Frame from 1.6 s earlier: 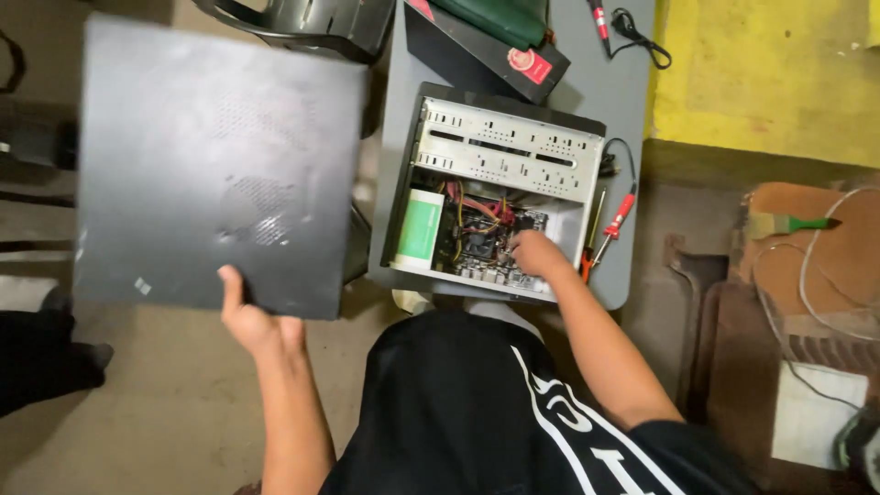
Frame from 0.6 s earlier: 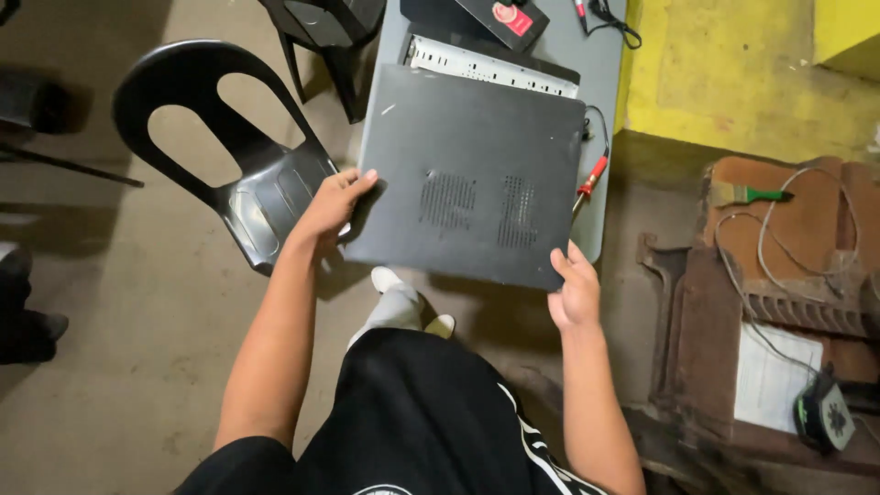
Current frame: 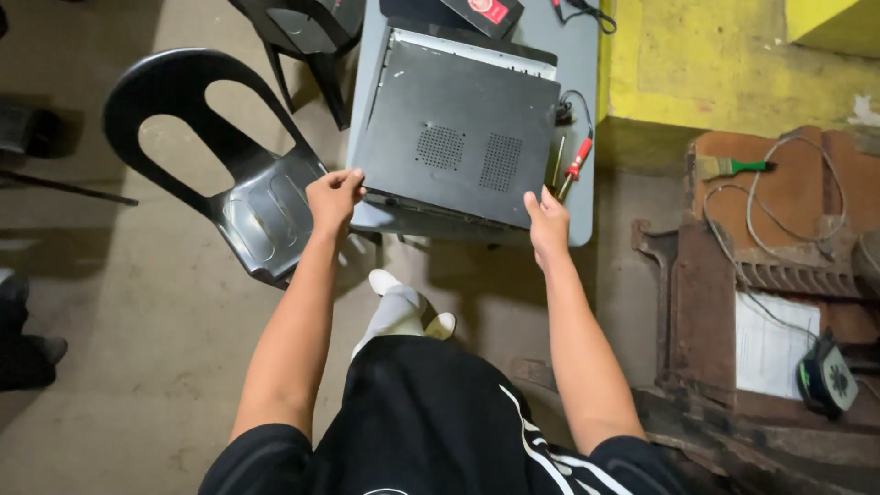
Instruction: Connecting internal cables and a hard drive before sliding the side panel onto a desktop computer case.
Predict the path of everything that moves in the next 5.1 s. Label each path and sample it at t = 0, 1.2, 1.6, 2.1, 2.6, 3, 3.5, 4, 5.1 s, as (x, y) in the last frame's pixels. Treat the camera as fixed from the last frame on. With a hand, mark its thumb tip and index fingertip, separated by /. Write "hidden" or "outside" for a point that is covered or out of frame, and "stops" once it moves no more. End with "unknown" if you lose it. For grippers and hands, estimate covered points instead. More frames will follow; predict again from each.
dark gray vented computer side panel: (458, 133) (451, 119) (457, 121) (458, 118) (456, 120) (459, 116) stops
left hand: (360, 171)/(355, 171) (365, 182)/(344, 164) (373, 185)/(354, 168) (382, 186)/(357, 164) (390, 187)/(372, 158) (391, 183)/(373, 156) (380, 181)/(355, 152) (376, 177)/(358, 152) (390, 74)/(371, 59)
right hand: (533, 194)/(545, 183) (534, 179)/(544, 168) (534, 184)/(545, 173) (532, 184)/(544, 172) (531, 178)/(543, 173) (518, 193)/(545, 161) (517, 206)/(546, 180) (525, 206)/(547, 179) (525, 101)/(555, 79)

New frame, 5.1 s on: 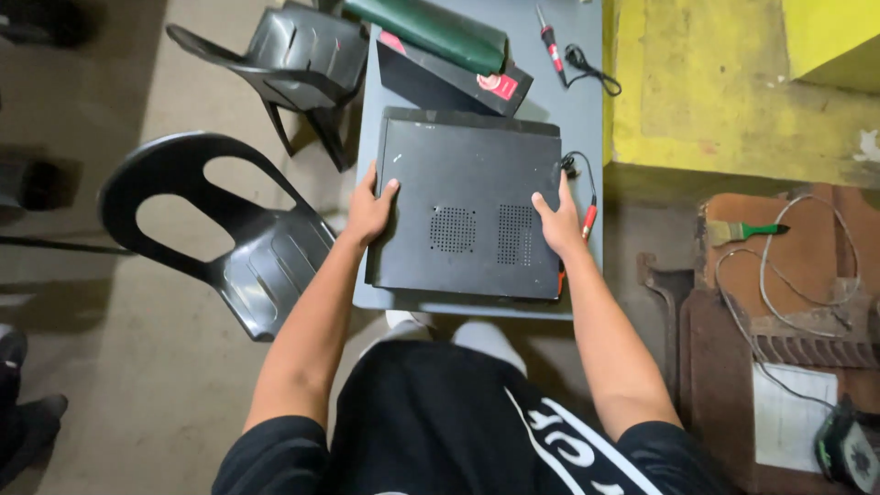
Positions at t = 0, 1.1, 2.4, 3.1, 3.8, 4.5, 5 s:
left hand: (396, 177)/(375, 158) (414, 293)/(366, 217) (413, 285)/(369, 211) (396, 190)/(374, 163) (408, 176)/(374, 157) (398, 174)/(375, 154) (401, 202)/(383, 173)
right hand: (534, 196)/(562, 171) (520, 296)/(568, 237) (514, 300)/(563, 238) (538, 229)/(566, 196) (559, 174)/(561, 173) (559, 149)/(566, 149) (573, 170)/(572, 170)

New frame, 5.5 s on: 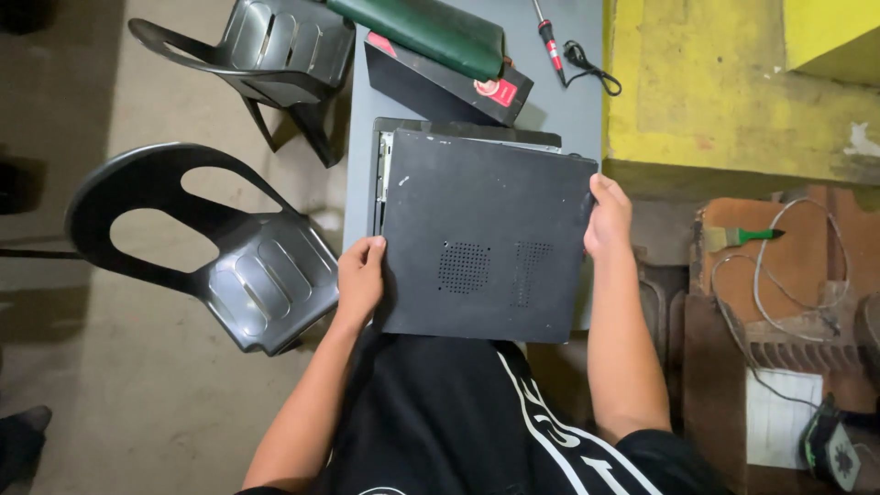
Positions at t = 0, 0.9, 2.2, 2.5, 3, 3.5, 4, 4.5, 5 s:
dark gray vented computer side panel: (483, 237) (471, 263) (465, 246) (464, 237) (466, 230) (463, 228) (470, 229) stops
left hand: (380, 239)/(390, 245) (379, 270)/(376, 268) (382, 248)/(362, 227) (379, 239)/(364, 223) (376, 230)/(365, 222) (378, 226)/(366, 225) (398, 230)/(366, 202) (400, 230)/(367, 207) (424, 322)/(365, 246)
right hand: (593, 177)/(590, 176) (550, 248)/(569, 225) (549, 227)/(564, 206) (550, 219)/(561, 198) (542, 214)/(563, 191) (533, 208)/(563, 188) (540, 251)/(570, 214) (538, 244)/(563, 218) (505, 274)/(524, 244)

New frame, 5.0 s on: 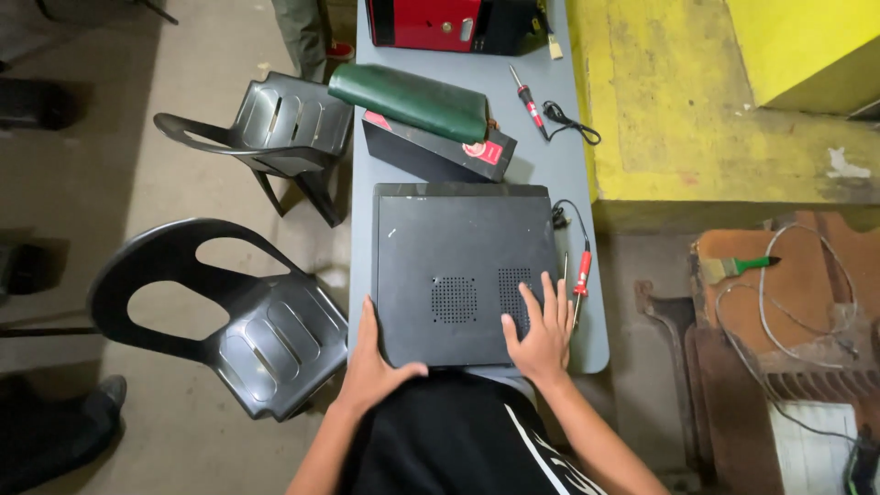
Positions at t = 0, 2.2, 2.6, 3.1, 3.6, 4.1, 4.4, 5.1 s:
left hand: (428, 370)/(366, 298) (648, 283)/(666, 239) (576, 339)/(589, 306) (528, 405)/(545, 374) outside (461, 270)/(457, 224) (417, 289)/(383, 248) (418, 379)/(366, 301)
right hand: (504, 317)/(520, 286) (501, 278)/(513, 255) (500, 277)/(511, 254) (501, 278)/(513, 255) (501, 279)/(512, 255) (498, 283)/(511, 257) (521, 277)/(542, 256) (531, 364)/(565, 303)

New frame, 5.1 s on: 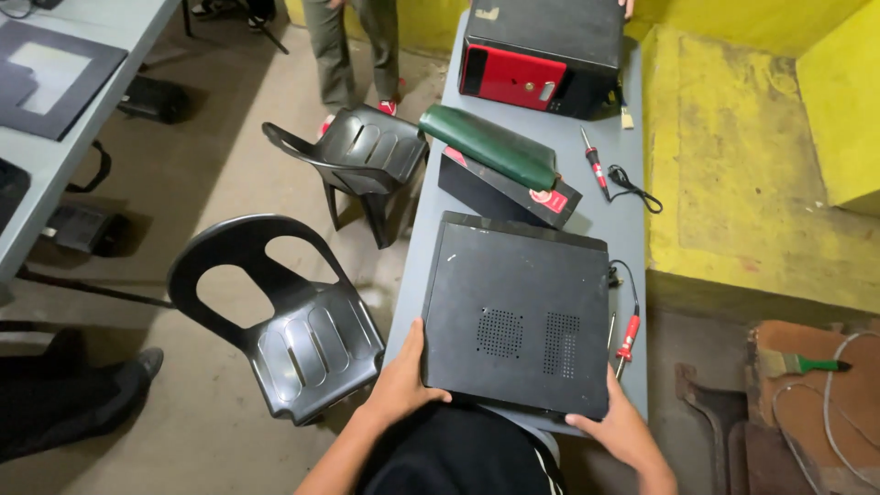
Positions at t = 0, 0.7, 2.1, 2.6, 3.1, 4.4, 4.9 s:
left hand: (451, 403)/(415, 316) (419, 325)/(326, 299) (439, 400)/(431, 320) (432, 393)/(431, 326) (431, 392)/(430, 325) (422, 382)/(433, 323) (424, 383)/(432, 324)

